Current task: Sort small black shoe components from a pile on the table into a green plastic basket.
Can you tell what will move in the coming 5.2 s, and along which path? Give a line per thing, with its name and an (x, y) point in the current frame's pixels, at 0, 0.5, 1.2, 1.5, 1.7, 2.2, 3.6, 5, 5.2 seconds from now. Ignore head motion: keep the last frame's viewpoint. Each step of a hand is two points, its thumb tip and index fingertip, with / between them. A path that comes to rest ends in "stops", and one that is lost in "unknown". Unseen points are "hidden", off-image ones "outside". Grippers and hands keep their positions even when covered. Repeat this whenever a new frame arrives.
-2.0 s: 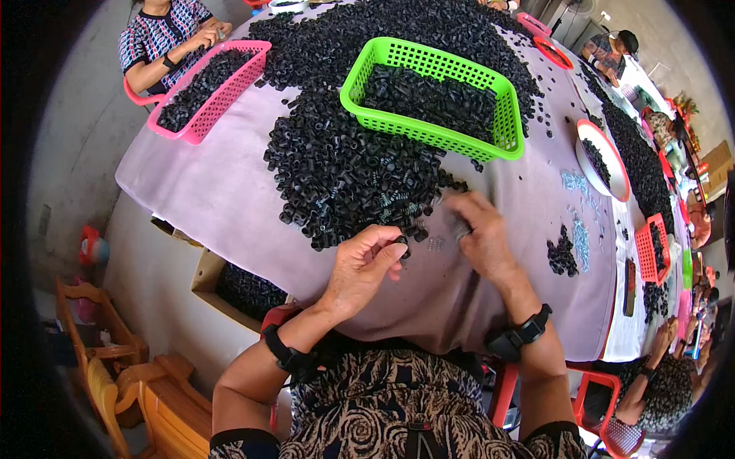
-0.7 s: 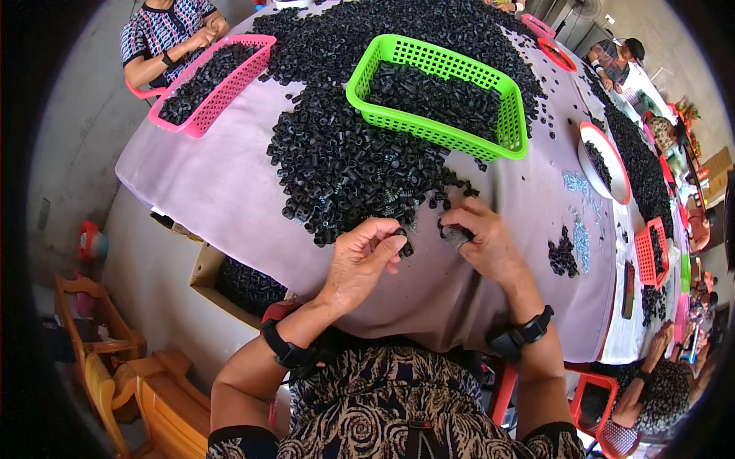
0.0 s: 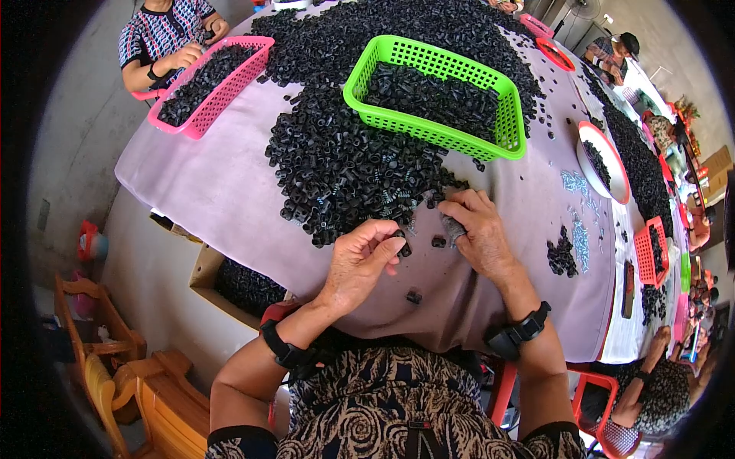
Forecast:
small black plastic shoe component: (399, 236) (398, 236) (394, 232) (395, 231) (395, 232) (397, 235) (401, 239) (411, 248) (411, 250)
left hand: (399, 241)/(402, 233) (400, 240)/(401, 231) (396, 237)/(398, 227) (397, 237)/(399, 227) (396, 237)/(398, 228) (398, 239)/(401, 231) (402, 243)/(405, 233) (413, 256)/(416, 246) (408, 257)/(415, 247)
right hand: (466, 230)/(449, 207) (471, 228)/(462, 211) (459, 241)/(446, 218) (443, 246)/(422, 227) (462, 234)/(449, 211) (453, 234)/(433, 201) (456, 238)/(444, 218) (422, 253)/(421, 239) (423, 255)/(420, 242)

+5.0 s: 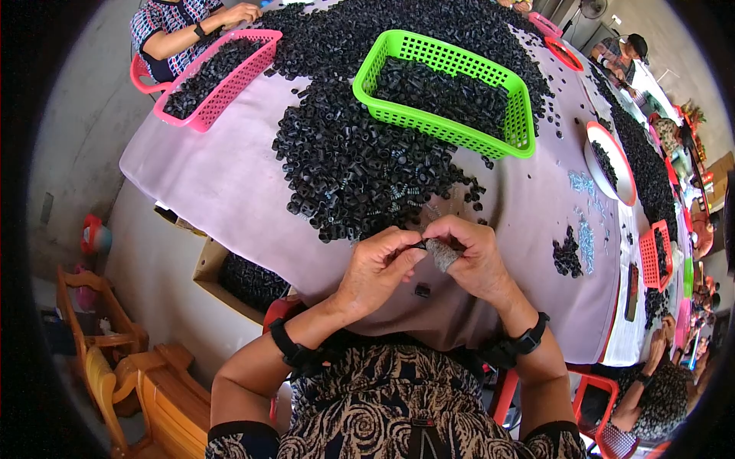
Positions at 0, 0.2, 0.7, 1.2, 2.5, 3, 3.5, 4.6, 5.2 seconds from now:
small black plastic shoe component: (419, 244) (418, 247) (418, 248) (418, 253) (416, 253) (429, 274) hidden hidden hidden
small black plastic shoe component: hidden hidden hidden hidden hidden hidden hidden (459, 242) (439, 243)
left hand: (420, 253)/(424, 243) (415, 254)/(422, 244) (414, 253)/(419, 244) (414, 256)/(418, 247) (416, 259)/(420, 251) (430, 281)/(441, 265) (421, 266)/(428, 230) (416, 272)/(427, 257) (423, 257)/(425, 230)
right hand: (430, 250)/(429, 236) (431, 252)/(428, 239) (429, 255)/(430, 244) (431, 263)/(434, 249) (431, 258)/(429, 260) (429, 275)/(413, 282) (449, 237)/(457, 260) (467, 252)/(460, 236) (456, 248)/(441, 232)

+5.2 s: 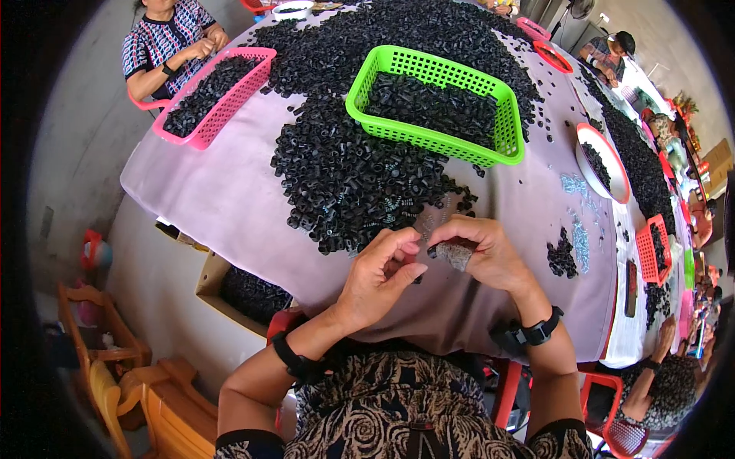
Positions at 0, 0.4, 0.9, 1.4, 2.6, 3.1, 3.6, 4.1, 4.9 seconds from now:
small black plastic shoe component: (433, 250) (417, 255) (412, 251) (415, 255) (406, 243) (405, 243) (403, 240) (404, 243) (405, 245)
left hand: (419, 264)/(420, 238) (415, 262)/(419, 241) (411, 258)/(419, 243) (413, 261)/(421, 250) (406, 252)/(410, 240) stops
right hand: (451, 255)/(436, 240) (430, 259)/(418, 247) (473, 239)/(459, 227) (464, 229)/(456, 225) (421, 244)/(418, 231) (419, 247)/(415, 233) (420, 249)/(413, 229) (481, 227)/(469, 217) (479, 211)/(470, 198)

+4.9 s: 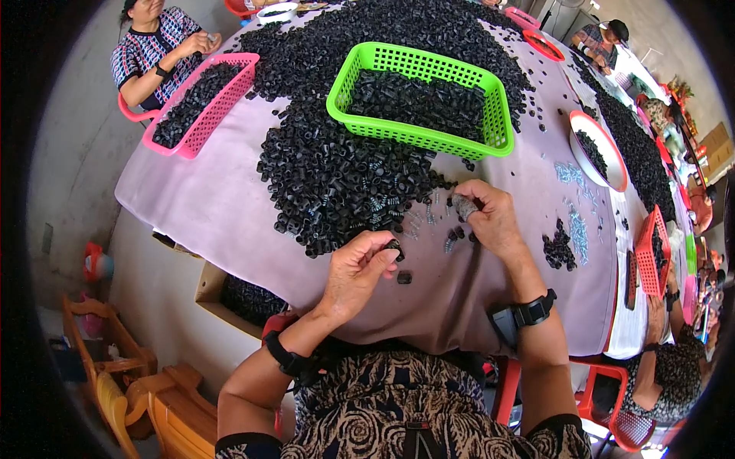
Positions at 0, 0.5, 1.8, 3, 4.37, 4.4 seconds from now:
right hand: (469, 206)/(458, 193) (468, 219)/(452, 202) (462, 232)/(452, 216) (410, 249)/(404, 234) (406, 257)/(412, 244) (406, 257)/(412, 244)

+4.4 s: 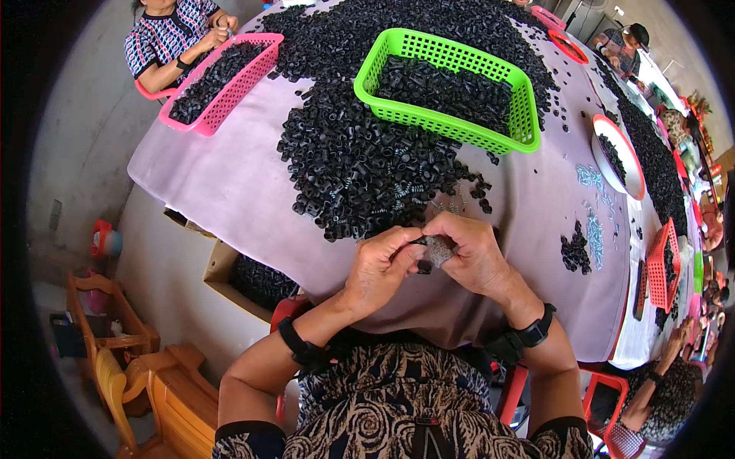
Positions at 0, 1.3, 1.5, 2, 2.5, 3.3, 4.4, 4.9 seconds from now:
small black plastic shoe component: (419, 241) (421, 262) hidden hidden hidden hidden hidden hidden
left hand: (418, 248)/(425, 237) (423, 269)/(433, 253) (428, 275)/(437, 243) (412, 244)/(419, 227) (410, 239)/(415, 227) (410, 246)/(414, 236) (423, 237)/(426, 233) (423, 233)/(426, 229)
right hand: (427, 246)/(433, 233) (424, 266)/(407, 267) (429, 264)/(412, 269) (518, 96)/(511, 131) (618, 258)/(620, 263) (626, 311)/(627, 313) (600, 238)/(604, 239) (596, 224)/(600, 224)

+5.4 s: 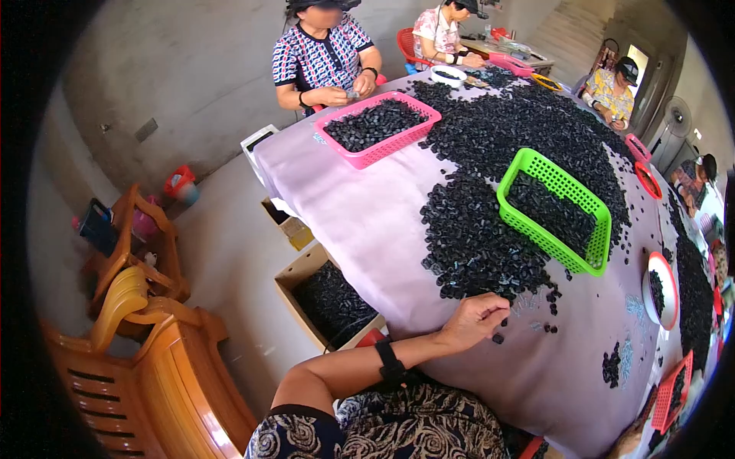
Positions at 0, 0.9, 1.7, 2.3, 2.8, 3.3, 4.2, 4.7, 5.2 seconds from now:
small black plastic shoe component: (497, 339) (497, 339) (496, 334) (514, 320) (509, 319) (504, 315) (503, 320) (501, 323) (497, 324)
left hand: (506, 314)/(508, 313) (495, 305)/(497, 307) (495, 306)/(496, 306) (503, 330)/(518, 310) (501, 327)/(512, 315) stops
right hand: (632, 360)/(636, 359) (595, 352)/(596, 341) (509, 344)/(504, 331) (508, 331)/(518, 318) (509, 329)/(516, 319) (565, 298)/(567, 294) (549, 307)/(552, 304) stops

